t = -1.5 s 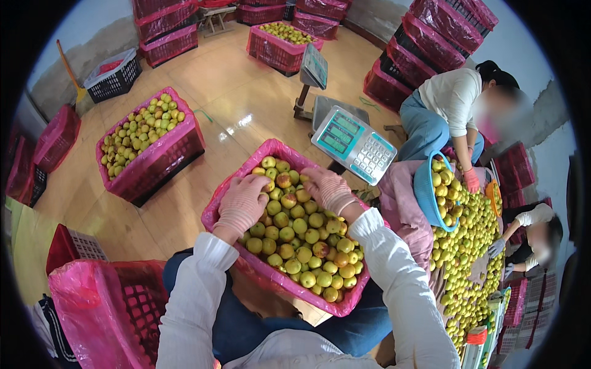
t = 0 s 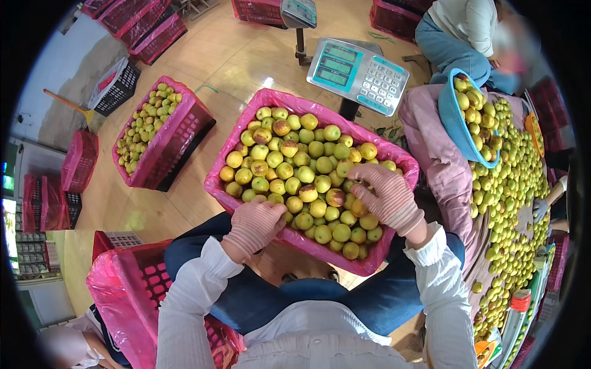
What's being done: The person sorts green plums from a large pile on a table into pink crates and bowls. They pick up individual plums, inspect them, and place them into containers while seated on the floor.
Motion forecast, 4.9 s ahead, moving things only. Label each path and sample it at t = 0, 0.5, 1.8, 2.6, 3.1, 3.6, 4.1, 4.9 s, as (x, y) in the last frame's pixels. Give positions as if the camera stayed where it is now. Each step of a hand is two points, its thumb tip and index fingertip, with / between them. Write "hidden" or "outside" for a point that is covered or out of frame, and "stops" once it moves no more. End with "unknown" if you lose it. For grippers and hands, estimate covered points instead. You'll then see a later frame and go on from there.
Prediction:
left hand: (283, 221)/(279, 214) (293, 219)/(278, 202) (285, 194)/(282, 172) (286, 202)/(289, 187) (288, 178)/(285, 162) (316, 140)/(315, 125) (313, 136)/(314, 132) (263, 164)/(266, 153)
right hand: (356, 189)/(355, 176) (337, 213)/(336, 203) (358, 192)/(356, 181) (369, 188)/(366, 173) (352, 173)/(350, 157) (356, 171)/(355, 153) (382, 161)/(381, 150) (385, 160)/(381, 146)

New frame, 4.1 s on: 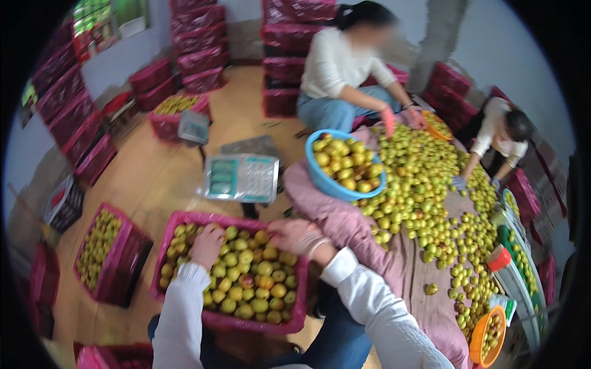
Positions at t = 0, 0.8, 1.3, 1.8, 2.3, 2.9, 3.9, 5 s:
left hand: (222, 239)/(223, 236) (187, 270)/(187, 261) (190, 272)/(189, 264) (191, 271)/(190, 263) (203, 277)/(203, 268) (242, 261)/(234, 256) (223, 311)/(219, 300) (214, 290)/(211, 286)
right hand: (274, 241)/(272, 232) (281, 238)/(275, 228) (270, 236)/(262, 231) (271, 225)/(269, 222) (257, 265)/(251, 255) (257, 250)/(256, 235) (247, 252)/(243, 240) (254, 262)/(248, 249)

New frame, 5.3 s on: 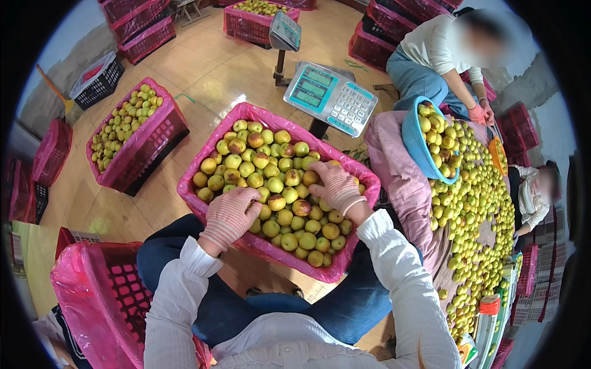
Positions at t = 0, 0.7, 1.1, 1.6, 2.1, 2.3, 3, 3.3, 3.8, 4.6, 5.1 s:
red-blotched yellow plum: hidden hidden hidden hidden hidden hidden (343, 182) (348, 176) (315, 194) stops
left hand: (259, 205)/(256, 198) (269, 201)/(268, 191) (266, 194)/(265, 185) (264, 193)/(263, 185) stops
right hand: (314, 185)/(315, 168) (311, 186)/(310, 169) (348, 174)/(348, 161) (331, 208)/(323, 196) (343, 195)/(340, 182) (342, 198)/(332, 184) (345, 193)/(342, 175) (348, 191)/(346, 168) (321, 202)/(317, 185) (340, 185)/(342, 175) (355, 196)/(353, 185)

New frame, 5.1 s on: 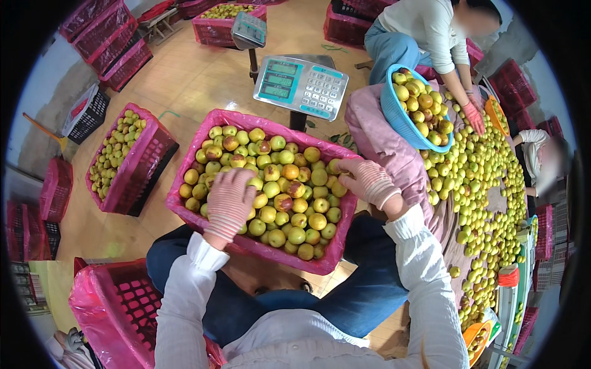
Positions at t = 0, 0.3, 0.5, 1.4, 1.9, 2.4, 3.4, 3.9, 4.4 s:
pink-lined crate full of green plums: (266, 189) (266, 189) (266, 189) (266, 189) (266, 189) (261, 185) (276, 185) (279, 188) (228, 182)
left hand: (256, 191)/(255, 179) (249, 203)/(248, 191) (254, 203)/(251, 190) (262, 207)/(263, 192) (251, 202)/(249, 192) (185, 173)/(182, 160) (197, 157)/(204, 159) (207, 144)/(211, 156) (159, 172)/(167, 179)
right hand: (340, 182)/(337, 171) (329, 209)/(318, 199) (327, 213)/(318, 200) (325, 207)/(313, 198) (323, 210)/(310, 201) (312, 225)/(299, 209) (367, 194)/(351, 190) (371, 186)/(352, 185) (295, 146)/(288, 151)

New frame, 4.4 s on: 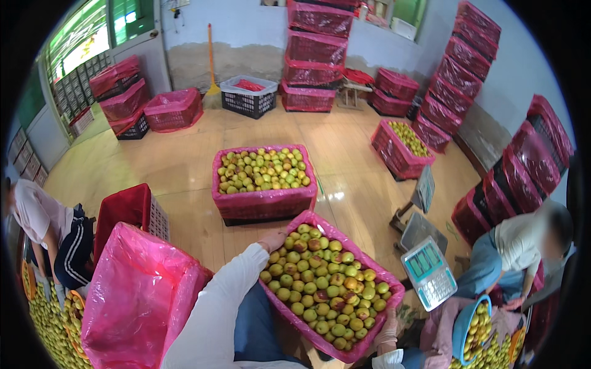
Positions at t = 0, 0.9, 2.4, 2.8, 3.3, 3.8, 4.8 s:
pink-lined crate full of green plums: (327, 286) (262, 216) (267, 203) stops
left hand: (288, 230)/(284, 235) (208, 208)/(207, 218) (99, 355)/(93, 340) (92, 345)/(76, 330) (263, 215)/(261, 201) (270, 212)/(264, 205) (270, 210)/(268, 205)
right hand: (392, 306)/(383, 302) (309, 194)/(312, 205) outside outside outside (341, 350)/(342, 345) (341, 349)/(343, 343)

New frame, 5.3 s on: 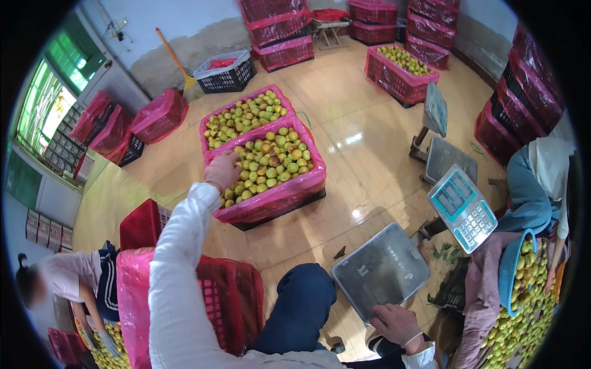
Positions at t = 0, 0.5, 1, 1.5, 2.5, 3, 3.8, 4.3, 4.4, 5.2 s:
empty pink-lined crate: (166, 304) (184, 309) (174, 302) (180, 220) (381, 353) outside outside outside outside outside
left hand: (238, 169)/(239, 161) (117, 336)/(96, 334) (163, 360)/(162, 348) (152, 338)/(151, 320) (465, 342)/(459, 335) (414, 347)/(419, 337) (414, 352)/(411, 342) (414, 350)/(413, 340) (414, 350)/(417, 340) (426, 352)/(436, 338)
right hand: (374, 321)/(375, 312) (357, 343)/(359, 331) (346, 366)/(348, 352) outside/(395, 344) outside outside (487, 368)/(491, 363) (479, 362)/(480, 357) outside/(478, 365) outside

